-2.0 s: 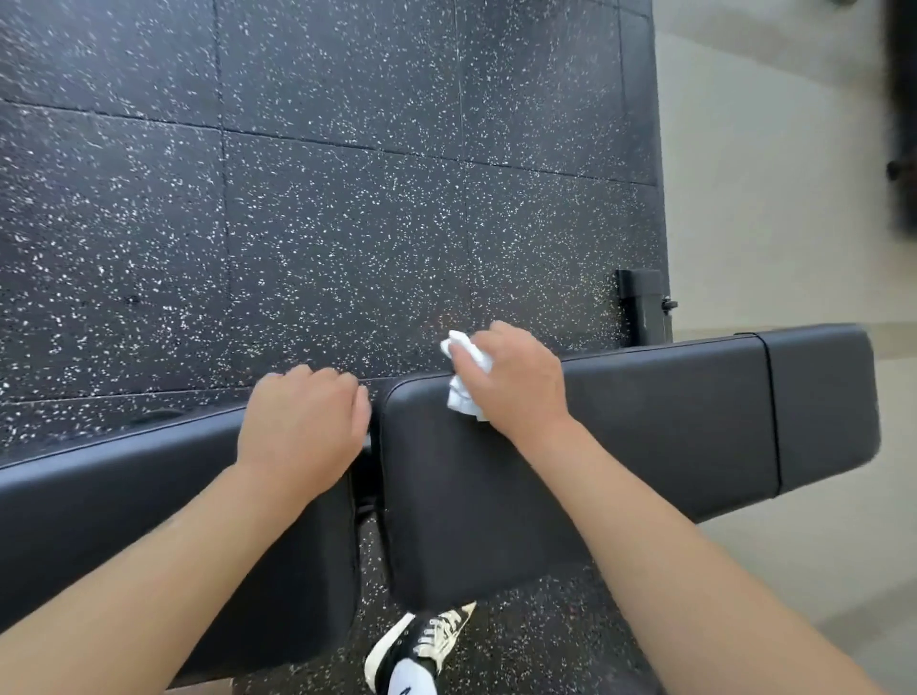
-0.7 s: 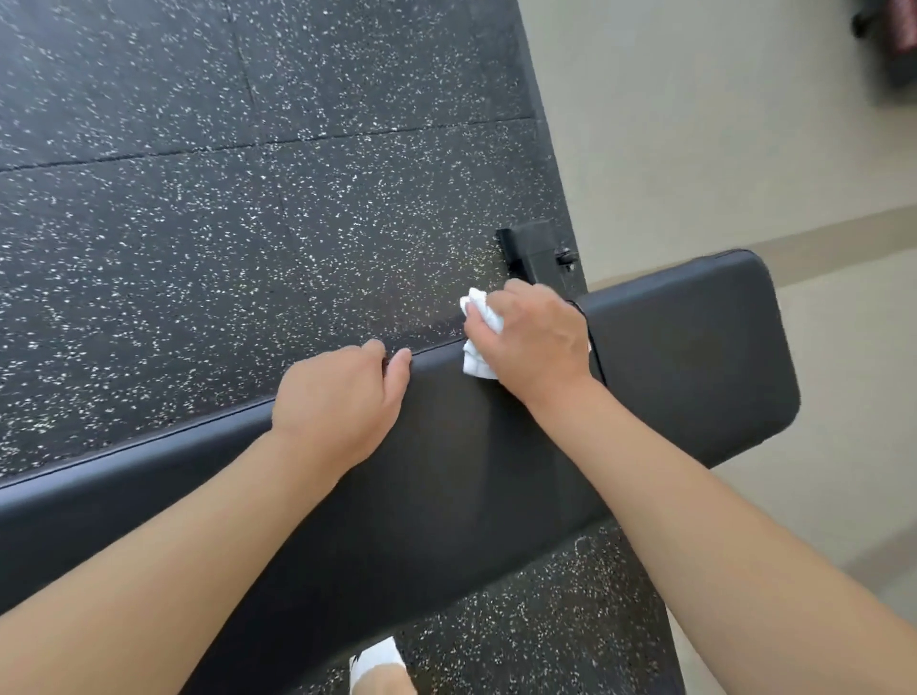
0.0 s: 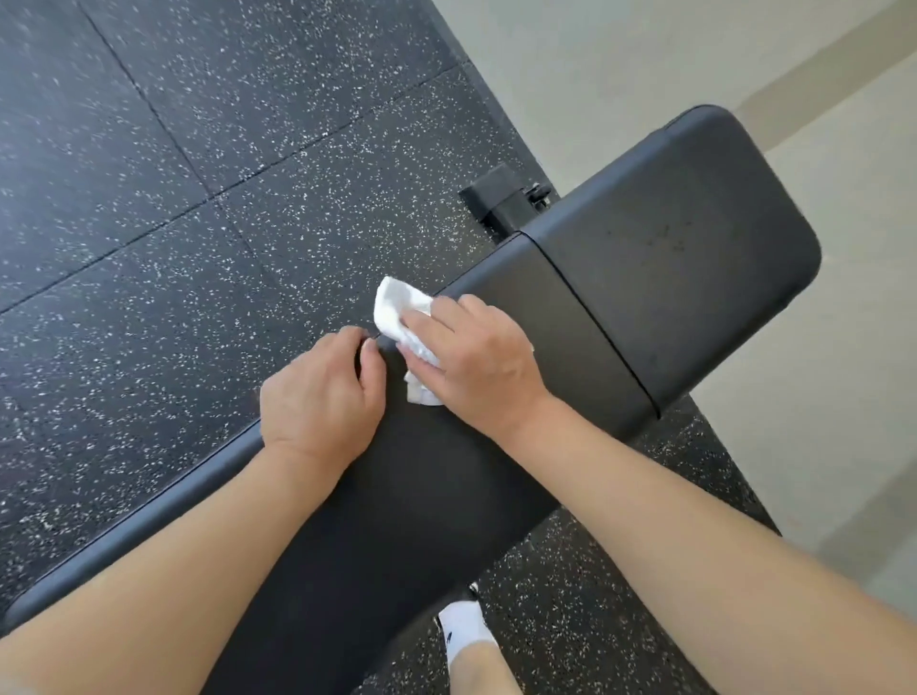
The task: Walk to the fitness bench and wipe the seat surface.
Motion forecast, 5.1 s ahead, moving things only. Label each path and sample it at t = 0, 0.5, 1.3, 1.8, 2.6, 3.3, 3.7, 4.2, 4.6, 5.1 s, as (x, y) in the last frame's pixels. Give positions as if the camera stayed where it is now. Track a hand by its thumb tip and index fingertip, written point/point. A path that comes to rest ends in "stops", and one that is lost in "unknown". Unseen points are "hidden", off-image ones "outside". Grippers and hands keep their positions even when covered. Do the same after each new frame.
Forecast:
white cleaning wipe: (411, 337) (438, 422) (622, 458) (576, 523) (611, 482) (584, 502) (642, 445) (595, 484) (572, 502) (426, 652)
left hand: (363, 343)/(359, 363) (360, 480)/(370, 408) (551, 460)/(590, 416) (547, 458)/(591, 415) (547, 459)/(590, 416) (548, 459)/(590, 418) (546, 458)/(589, 413) (546, 458)/(587, 417) (548, 459)/(587, 421) (366, 561)/(424, 519)
right hand: (413, 334)/(420, 318) (434, 430)/(450, 410) (621, 454)/(639, 450) (582, 518)/(574, 525) (623, 479)/(609, 498) (595, 498)/(582, 510) (662, 437)/(651, 446) (609, 479)/(596, 492) (589, 499)/(586, 501) (441, 645)/(433, 650)

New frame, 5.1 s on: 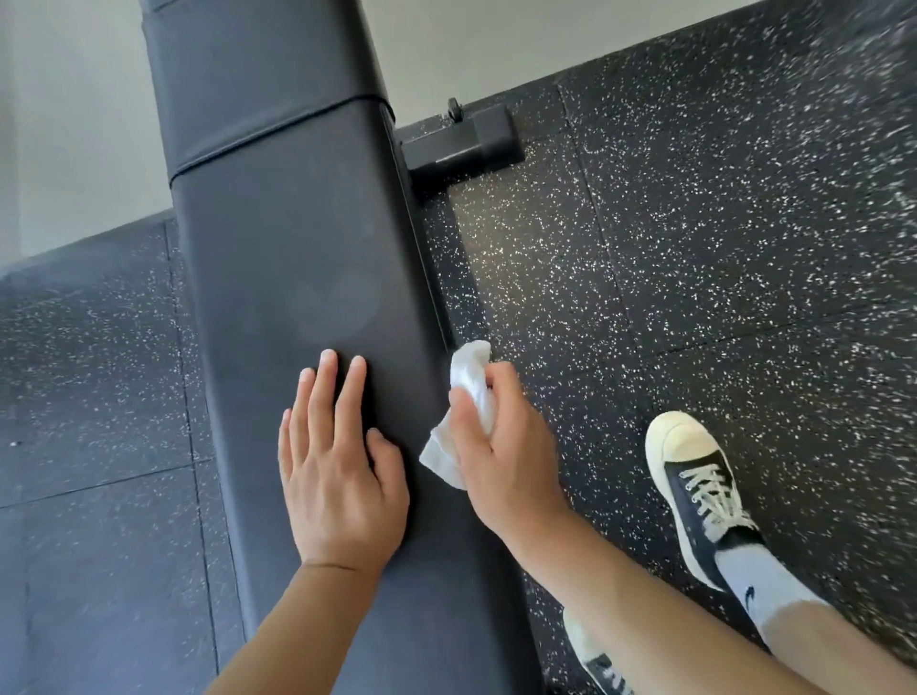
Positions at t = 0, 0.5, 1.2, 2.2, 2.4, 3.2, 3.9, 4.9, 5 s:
white cleaning wipe: (464, 408) (421, 263) (406, 187) (475, 428) (434, 294) (508, 541) (499, 525) (320, 280) (339, 226)
right hand: (459, 390)/(474, 402) (421, 249)/(434, 261) (404, 162)/(414, 179) (471, 411)/(480, 417) (437, 276)/(448, 286) (516, 514)/(521, 540) (496, 520)/(501, 526) (337, 279)/(335, 261) (339, 233)/(341, 214)

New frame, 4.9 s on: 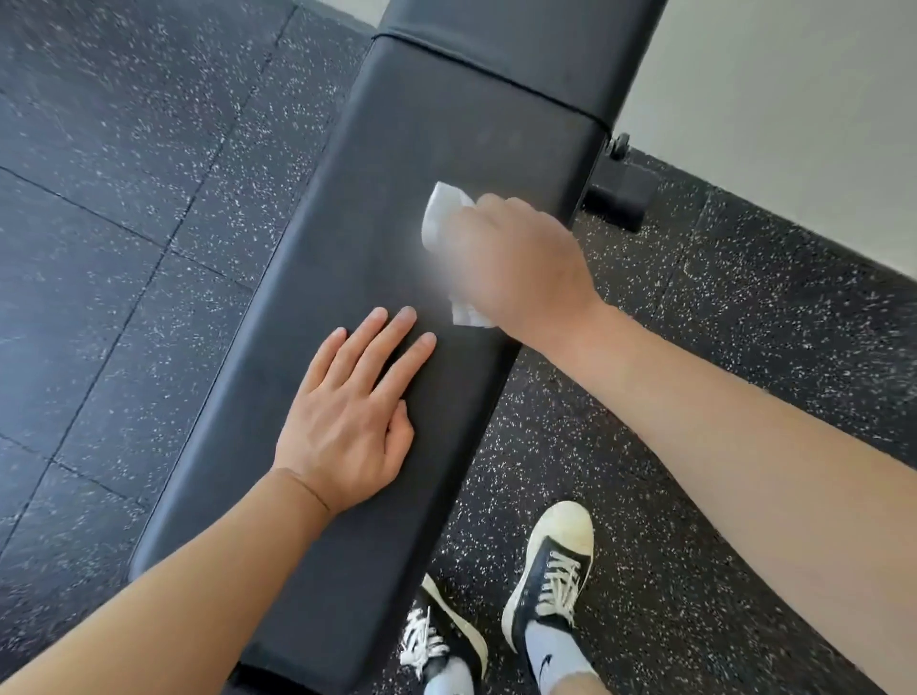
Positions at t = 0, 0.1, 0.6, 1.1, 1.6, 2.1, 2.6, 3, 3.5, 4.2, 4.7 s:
white cleaning wipe: (450, 246) (500, 217) (315, 363) (300, 339) (341, 296) (513, 131) (530, 56) outside (510, 13) (596, 44) (433, 1)
left hand: (394, 398)/(419, 331) (396, 398)/(422, 333) (287, 487)/(278, 431) (260, 515)/(256, 456) (314, 341)/(284, 291) (412, 116)/(357, 83) (358, 30)/(376, 88) (362, 46)/(379, 89) (358, 33)/(375, 79) stops
right hand: (465, 259)/(473, 242) (496, 224)/(509, 208) (323, 377)/(330, 353) (315, 343)/(314, 328) (358, 297)/(351, 276) (528, 141)/(525, 124) (529, 53)/(553, 58) outside/(444, 5) (502, 1)/(528, 22) (587, 30)/(602, 46) (436, 4)/(455, 10)

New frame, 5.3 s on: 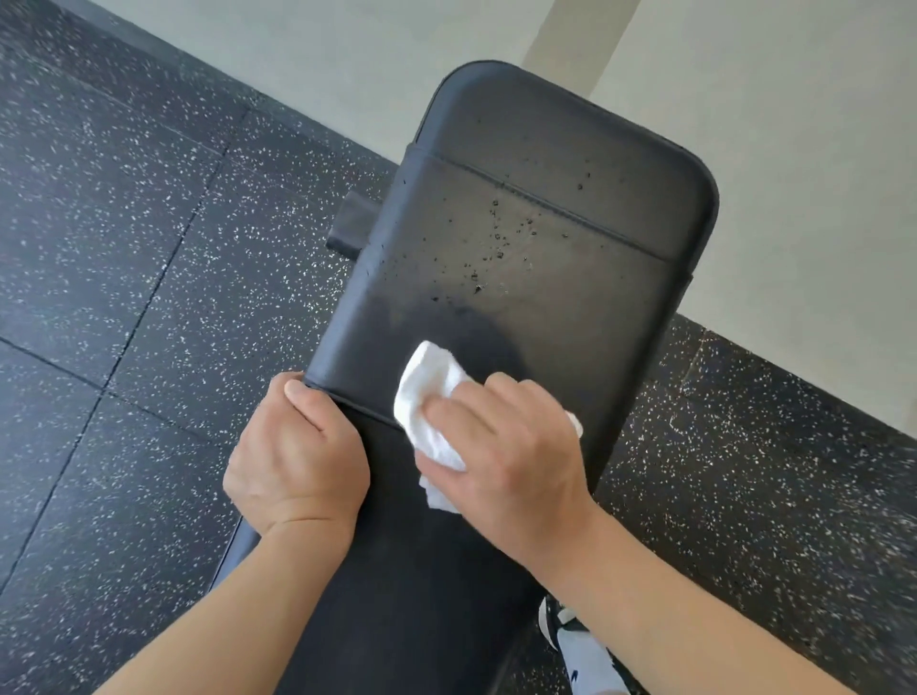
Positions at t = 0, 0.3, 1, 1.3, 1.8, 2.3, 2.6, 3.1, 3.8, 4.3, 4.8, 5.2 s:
white cleaning wipe: (434, 413) (621, 321) (445, 411) (548, 281) (468, 342) (348, 319) (481, 315) (322, 344) (296, 281) (368, 398) (448, 346) (610, 287)
right hand: (440, 409)/(458, 421) (609, 303)/(632, 321) (449, 419)/(467, 415) (536, 267)/(557, 279) (466, 338)/(486, 339) (352, 333)/(366, 324) (472, 300)/(496, 307) (331, 345)/(354, 343) (282, 275)/(296, 275) (386, 407)/(397, 400) (445, 358)/(467, 339) (603, 266)/(626, 274)

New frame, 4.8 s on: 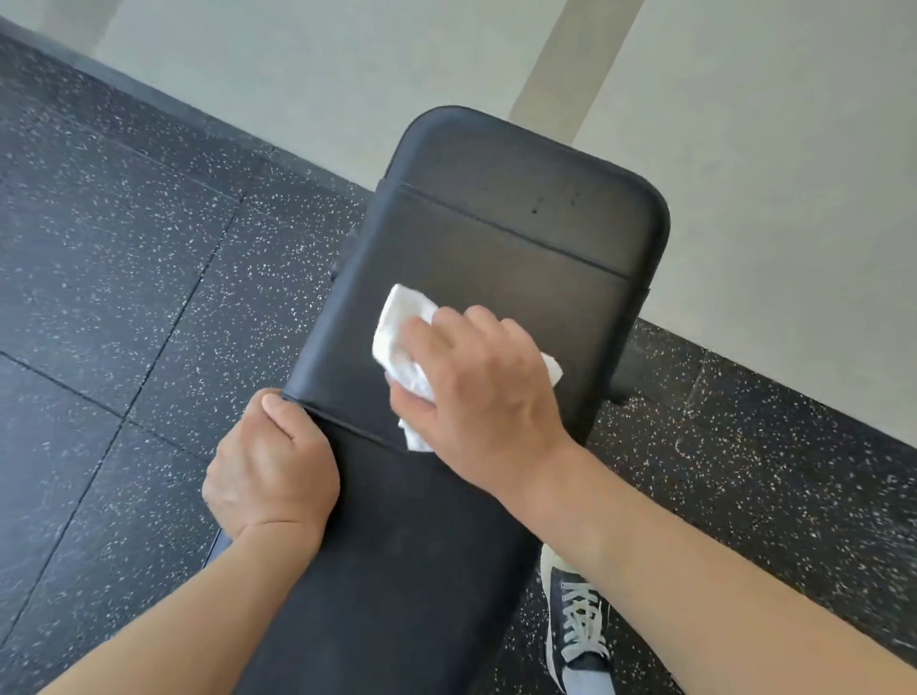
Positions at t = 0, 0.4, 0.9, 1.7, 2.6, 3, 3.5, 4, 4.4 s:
white cleaning wipe: (410, 358) (559, 300) (427, 347) (362, 235) (301, 351) (294, 357) (316, 291) (546, 272) (567, 423)
left hand: (260, 406)/(288, 426) (262, 406)/(289, 425) (260, 406)/(290, 428) (256, 402)/(293, 417) (270, 403)/(303, 415) (269, 406)/(300, 416) (307, 405)/(285, 369) (368, 428)/(375, 368) (491, 349)/(502, 293)
right hand: (407, 370)/(428, 352) (548, 280)/(576, 287) (418, 322)/(458, 340) (338, 216)/(376, 220) (259, 344)/(307, 330) (253, 338)/(292, 331) (294, 287)/(330, 287) (536, 270)/(562, 271) (556, 424)/(573, 426)

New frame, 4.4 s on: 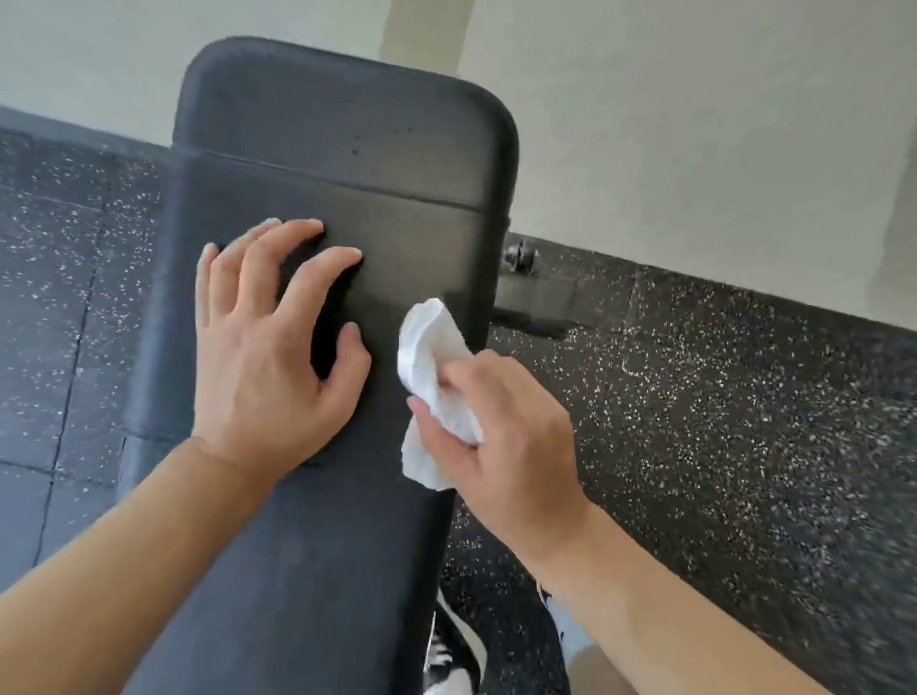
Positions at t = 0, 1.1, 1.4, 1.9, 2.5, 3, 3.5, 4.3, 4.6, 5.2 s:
white cleaning wipe: (437, 387) (510, 219) (484, 372) (516, 153) (504, 101) (354, 101) (282, 79) (177, 81) (225, 103) (108, 85)
right hand: (423, 391)/(446, 387) (532, 195)/(527, 222) (488, 361)/(488, 381) (518, 134)/(528, 152) (498, 90)/(516, 94) (361, 114)/(370, 92) (287, 93)/(294, 77) (190, 92)/(185, 68) (240, 107)/(232, 88) (109, 75)/(93, 57)

